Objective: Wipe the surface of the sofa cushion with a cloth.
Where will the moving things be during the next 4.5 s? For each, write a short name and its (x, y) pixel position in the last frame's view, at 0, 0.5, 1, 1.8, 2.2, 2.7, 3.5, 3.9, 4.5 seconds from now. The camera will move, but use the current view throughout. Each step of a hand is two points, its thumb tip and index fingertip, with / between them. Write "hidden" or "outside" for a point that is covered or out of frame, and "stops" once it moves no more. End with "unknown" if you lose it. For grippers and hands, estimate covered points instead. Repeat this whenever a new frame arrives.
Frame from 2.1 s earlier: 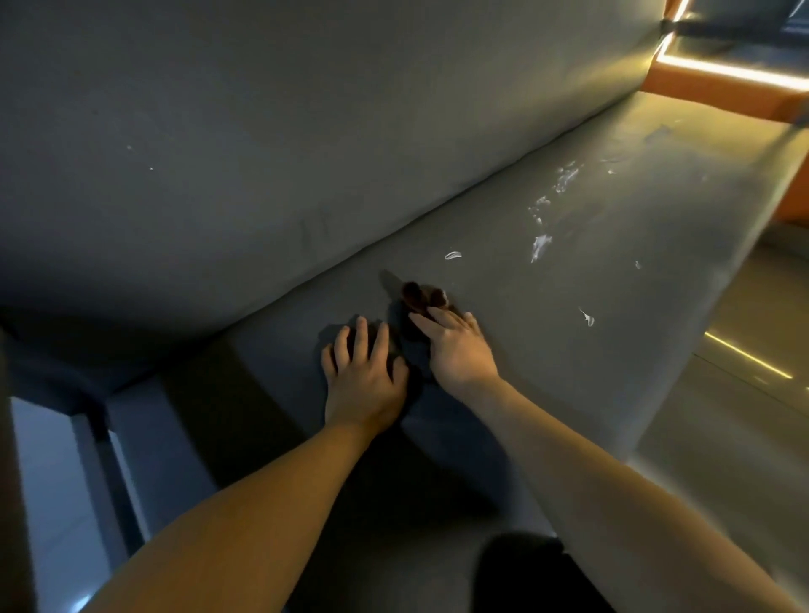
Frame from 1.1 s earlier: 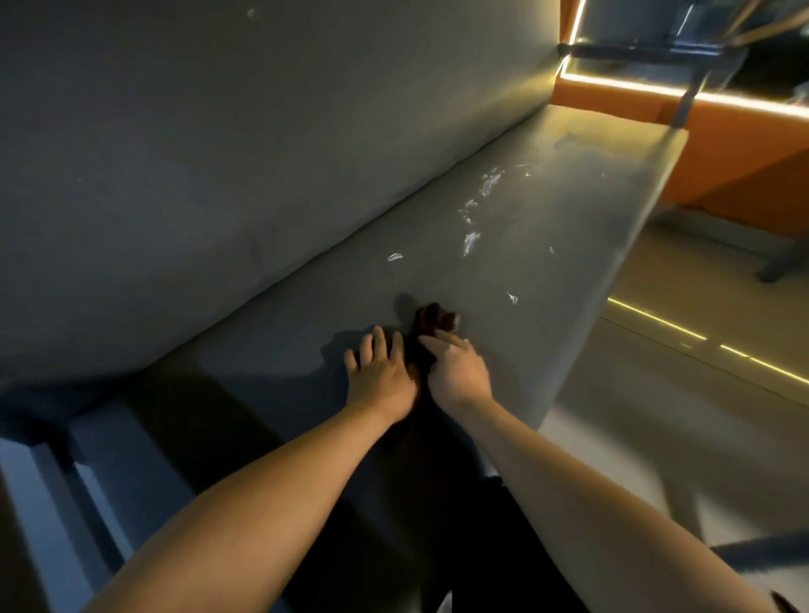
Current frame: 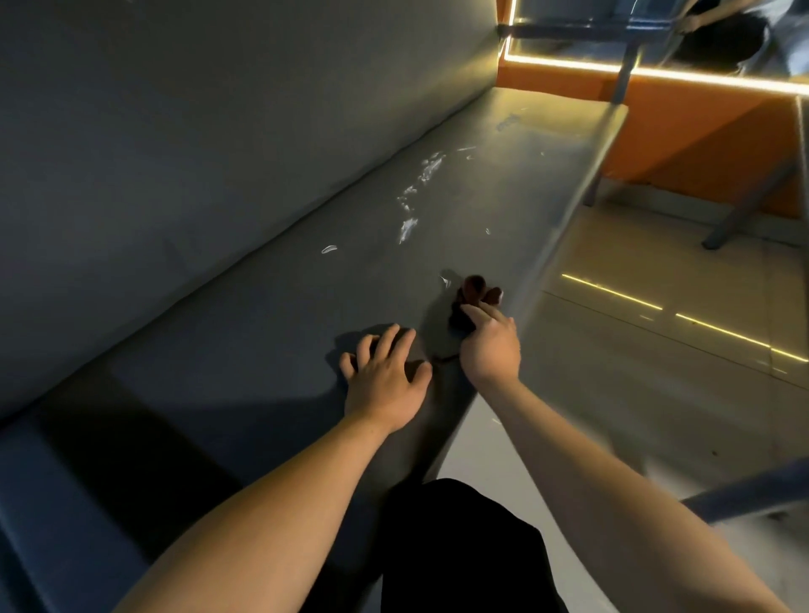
dark reddish-brown cloth: (474, 301) (476, 306) (456, 335) (486, 297) (416, 298) (405, 292) (429, 275) (391, 306) (400, 299)
left hand: (424, 361)/(411, 329) (425, 362)/(407, 332) (440, 359)/(430, 330) (444, 348)/(432, 321) (403, 332)/(390, 304) (403, 334)/(383, 308) stops
right hand: (477, 341)/(464, 310) (495, 337)/(475, 314) (482, 356)/(463, 338) (489, 307)/(483, 287) (413, 310)/(408, 295) (400, 304)/(392, 296) (436, 297)/(421, 270) (395, 302)/(397, 303) (405, 302)/(399, 292)

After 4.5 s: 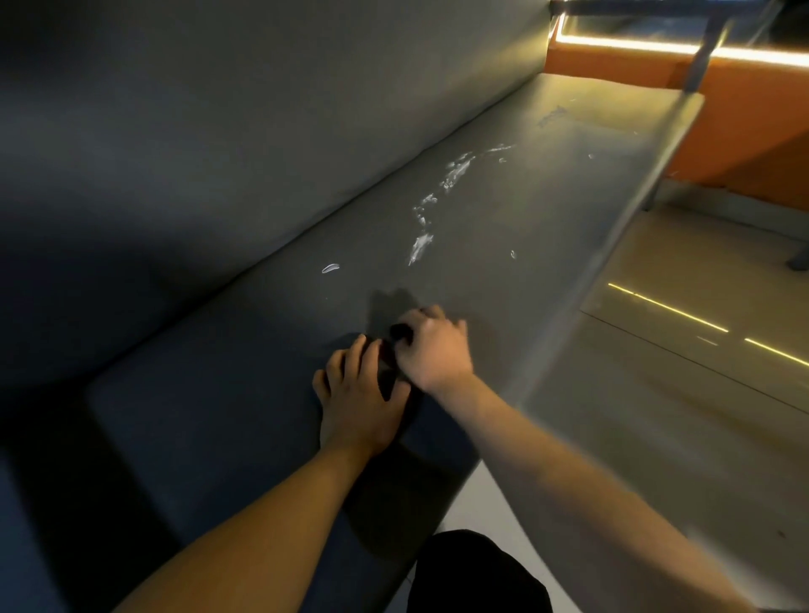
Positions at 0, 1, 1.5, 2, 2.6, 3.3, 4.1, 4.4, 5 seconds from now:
dark reddish-brown cloth: (401, 336) (491, 347) (541, 354) (532, 385) (538, 387) (510, 396) (286, 401) (239, 410) (237, 363)
left hand: (398, 376)/(374, 341) (428, 412)/(431, 377) (483, 425)/(479, 377) (488, 424)/(480, 377) (489, 425)/(480, 378) (473, 403)/(482, 389) (265, 368)/(285, 382) (210, 349)/(231, 373) (217, 353)/(234, 332)
right hand: (404, 340)/(401, 327) (493, 363)/(483, 346) (548, 375)/(551, 342) (524, 406)/(536, 373) (534, 382)/(539, 363) (516, 398)/(530, 366) (281, 363)/(283, 337) (230, 381)/(243, 362) (223, 355)/(211, 337)

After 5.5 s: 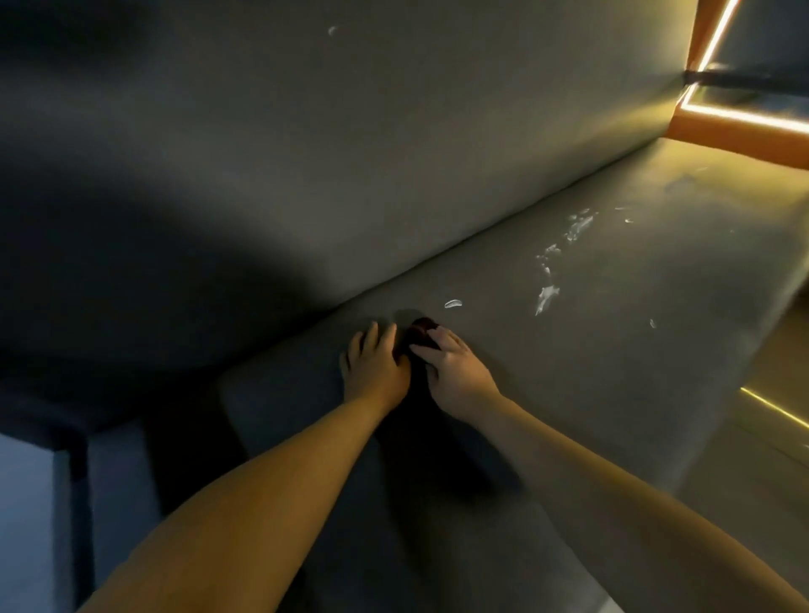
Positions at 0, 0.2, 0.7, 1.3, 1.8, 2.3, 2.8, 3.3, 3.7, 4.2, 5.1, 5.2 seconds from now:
dark reddish-brown cloth: (421, 335) (457, 295) (416, 303) (427, 299) (393, 316) (477, 298) (414, 311) (426, 308) (440, 286) (443, 284) (438, 320) (492, 317)
left hand: (404, 351)/(391, 323) (406, 352)/(393, 322) (407, 353)/(391, 322) (409, 354)/(389, 324) (409, 356)/(388, 326) (409, 354)/(389, 323) (409, 355)/(391, 325) (409, 355)/(389, 324) (409, 355)/(386, 322) (408, 353)/(378, 318) (427, 372)/(425, 347) (431, 380)/(430, 357)
right hand: (430, 371)/(413, 344) (460, 328)/(451, 293) (434, 327)/(414, 307) (440, 322)/(431, 295) (391, 329)/(389, 316) (484, 312)/(477, 293) (411, 328)/(412, 306) (425, 321)/(426, 307) (436, 302)/(440, 293) (447, 299)/(447, 293) (448, 332)/(445, 318) (504, 335)/(498, 318)

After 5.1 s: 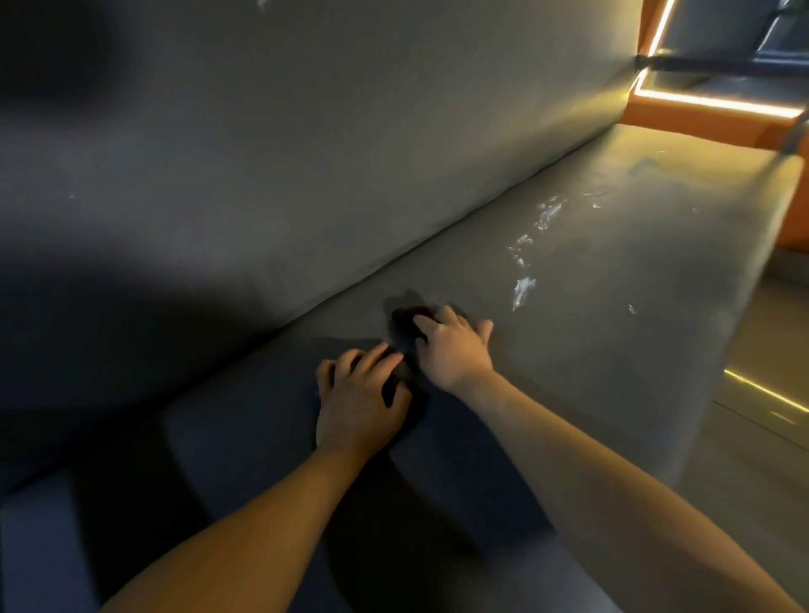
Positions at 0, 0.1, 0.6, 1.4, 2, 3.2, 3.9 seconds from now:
dark reddish-brown cloth: (411, 324) (468, 316) (436, 352) (509, 370) (546, 435) hidden (605, 208)
left hand: (402, 383)/(398, 354) (407, 391)/(405, 365) (414, 392)/(407, 361) (430, 467)/(412, 413) (492, 522)/(470, 459) unknown
right hand: (421, 336)/(417, 321) (482, 334)/(475, 316) (447, 365)/(442, 348) (524, 386)/(517, 367) (572, 456)/(556, 422) unknown

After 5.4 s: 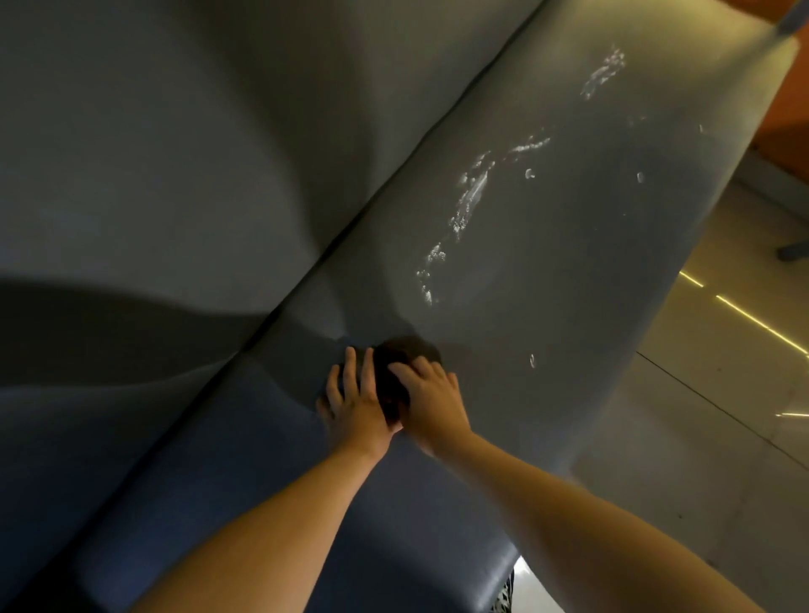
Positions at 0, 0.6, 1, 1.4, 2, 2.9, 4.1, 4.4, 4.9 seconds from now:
dark reddish-brown cloth: (397, 373) (357, 385) (430, 343) (520, 345) (529, 353) (529, 372) (576, 396) (607, 394) (585, 435)
left hand: (409, 414)/(363, 347) (375, 421)/(327, 365) (379, 424)/(380, 358) (475, 424)/(442, 356) (478, 422)/(483, 358) (495, 430)/(481, 362) (569, 430)/(559, 366) (572, 441)/(559, 365) (561, 440)/(557, 367)
right hand: (397, 395)/(392, 359) (355, 421)/(354, 365) (436, 368)/(435, 333) (534, 374)/(528, 340) (537, 377)/(533, 342) (525, 398)/(521, 367) (580, 416)/(580, 387) (609, 397)/(611, 390) (590, 448)/(585, 428)

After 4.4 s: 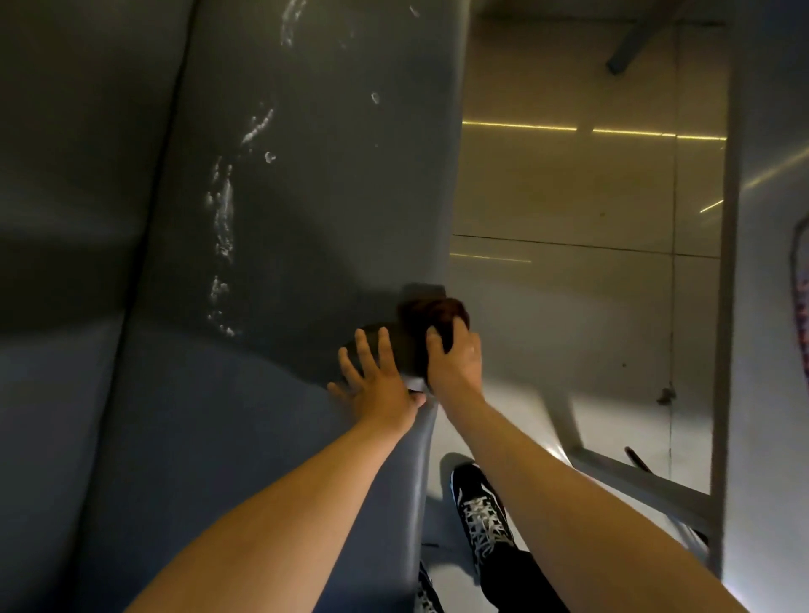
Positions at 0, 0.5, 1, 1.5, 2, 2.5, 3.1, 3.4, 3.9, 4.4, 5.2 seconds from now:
dark reddish-brown cloth: (436, 327) (444, 371) (449, 329) (448, 323) (376, 388) (200, 455) (154, 329) (219, 342) (137, 334) (216, 344) (185, 298)
left hand: (424, 388)/(378, 327) (420, 390)/(381, 329) (424, 389)/(381, 328) (423, 394)/(381, 333) (382, 420)/(360, 367) (208, 440)/(193, 409) (170, 340)/(160, 314) (253, 348)/(238, 313) (157, 352)/(135, 321) (230, 362)/(229, 318) (198, 329)/(194, 288)
right hand: (433, 332)/(443, 319) (448, 383)/(445, 363) (451, 322)/(437, 319) (456, 333)/(466, 312) (381, 398)/(367, 373) (212, 448)/(182, 450) (241, 322)/(245, 314) (251, 326)/(243, 304) (253, 342)/(259, 326) (255, 333)/(258, 321) (248, 302)/(243, 293)

